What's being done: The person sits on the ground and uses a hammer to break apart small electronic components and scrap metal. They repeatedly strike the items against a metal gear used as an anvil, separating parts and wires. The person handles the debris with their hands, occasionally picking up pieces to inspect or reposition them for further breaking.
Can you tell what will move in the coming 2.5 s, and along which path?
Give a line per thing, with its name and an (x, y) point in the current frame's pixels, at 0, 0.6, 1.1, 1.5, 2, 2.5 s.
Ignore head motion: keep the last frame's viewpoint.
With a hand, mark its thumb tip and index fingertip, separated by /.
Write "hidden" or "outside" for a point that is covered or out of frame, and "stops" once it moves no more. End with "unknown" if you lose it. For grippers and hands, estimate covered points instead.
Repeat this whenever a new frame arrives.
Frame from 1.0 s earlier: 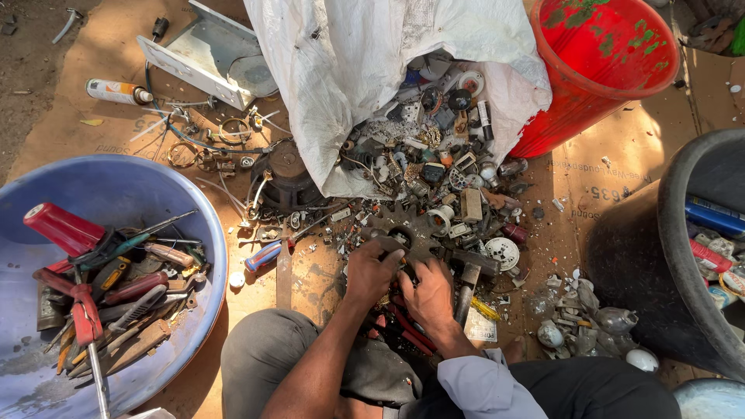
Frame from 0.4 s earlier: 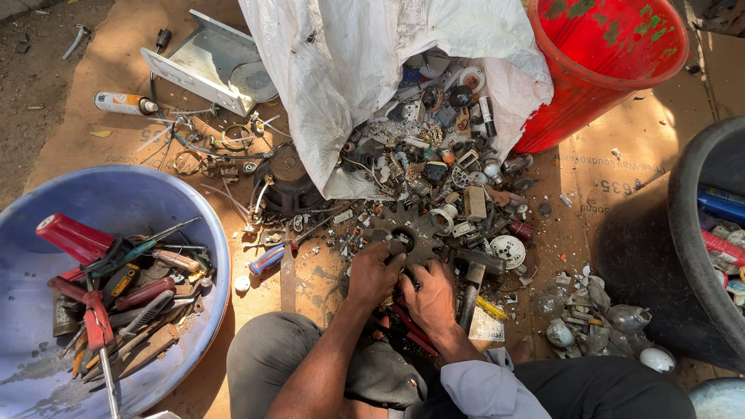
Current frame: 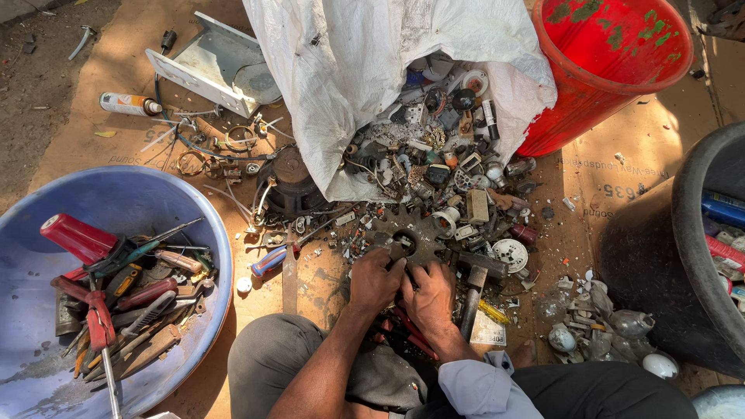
steel hammer with dark handle: (474, 292) (474, 292) (474, 292) (474, 292) (478, 290) (482, 277)
right hand: (404, 275)/(409, 264) (405, 275)/(410, 266) (404, 276)/(409, 264) (418, 277)/(424, 268) (462, 303)/(468, 308) (472, 328)/(492, 286)

